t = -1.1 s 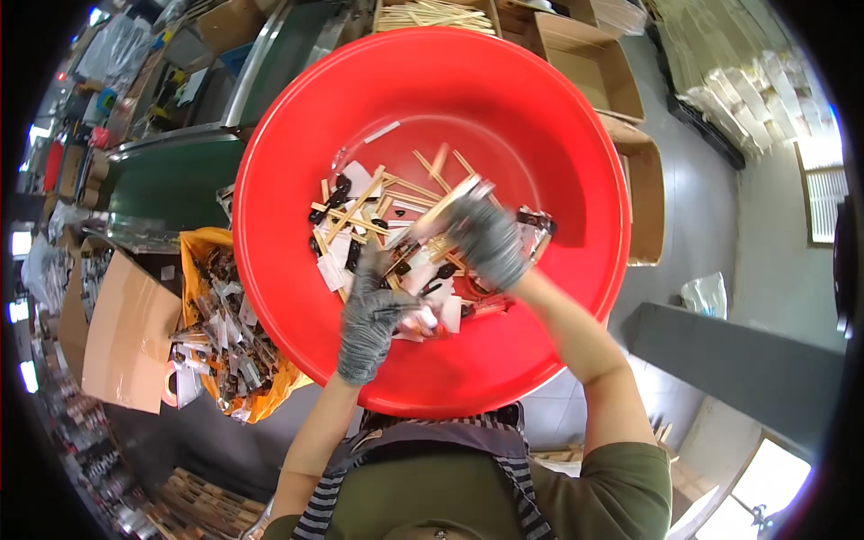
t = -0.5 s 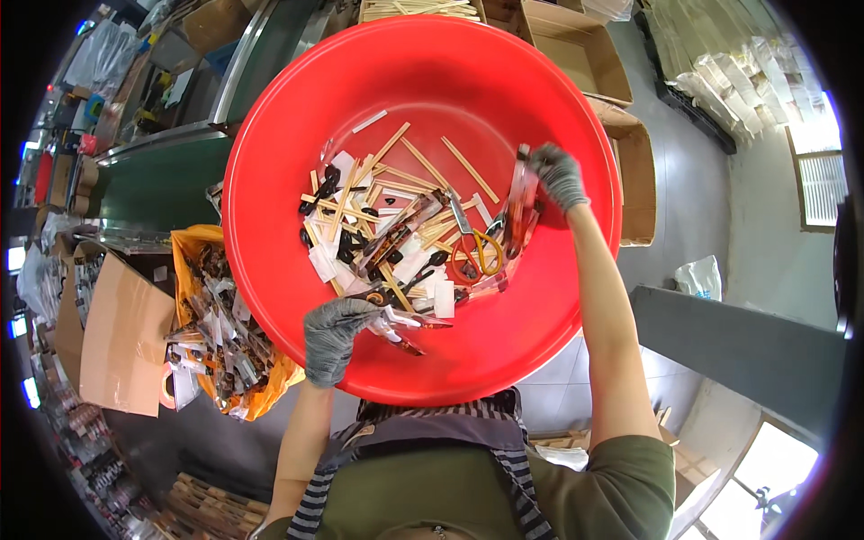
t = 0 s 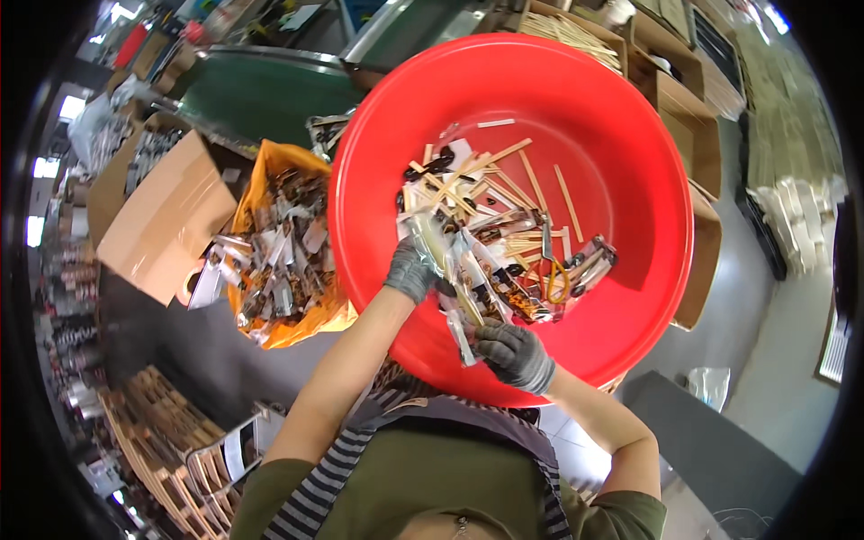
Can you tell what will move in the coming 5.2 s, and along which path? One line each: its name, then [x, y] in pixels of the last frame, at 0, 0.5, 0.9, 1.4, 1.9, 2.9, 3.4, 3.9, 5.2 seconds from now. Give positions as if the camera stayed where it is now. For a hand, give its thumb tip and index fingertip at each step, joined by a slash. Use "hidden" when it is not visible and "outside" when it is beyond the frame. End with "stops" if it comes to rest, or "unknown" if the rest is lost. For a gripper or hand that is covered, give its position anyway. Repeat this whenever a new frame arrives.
bunch of clear plastic chopstick wrappers: [452, 283] [477, 288] [477, 289] [468, 299] [480, 294] [486, 288] [494, 288] [486, 286] [425, 275]
orange-handled scissors: [548, 270] [548, 270] [548, 270] [548, 270] [548, 270] [548, 270] [548, 270] [548, 270] [549, 247]
printed chopstick packet: [591, 267] [591, 267] [591, 267] [571, 271] [580, 267] [588, 261] [558, 175] [541, 180] hidden
brown and clear chopstick packet: hidden hidden hidden hidden hidden [549, 173] [548, 182] [535, 188] hidden
left hand: [440, 231]/[445, 223] [473, 263]/[473, 253] [477, 267]/[476, 246] [440, 282]/[441, 273] [448, 293]/[447, 283] [461, 293]/[461, 285] [465, 295]/[464, 288] [459, 301]/[458, 291] [387, 251]/[380, 238]
right hand: [485, 352]/[484, 339] [489, 277]/[502, 252] [491, 289]/[495, 281] [578, 235]/[585, 230] [597, 239]/[596, 236] [594, 252]/[608, 246] [566, 192]/[571, 174] [550, 151]/[572, 144] [542, 264]/[551, 255]

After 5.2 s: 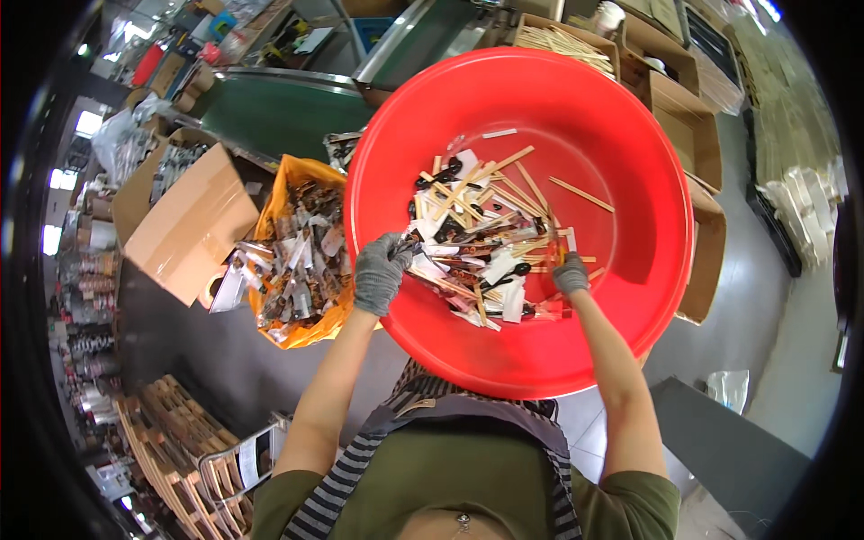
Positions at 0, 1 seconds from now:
orange-handled scissors: [556, 251] [464, 267]
right hand: [550, 267]/[558, 258] [479, 266]/[487, 236]

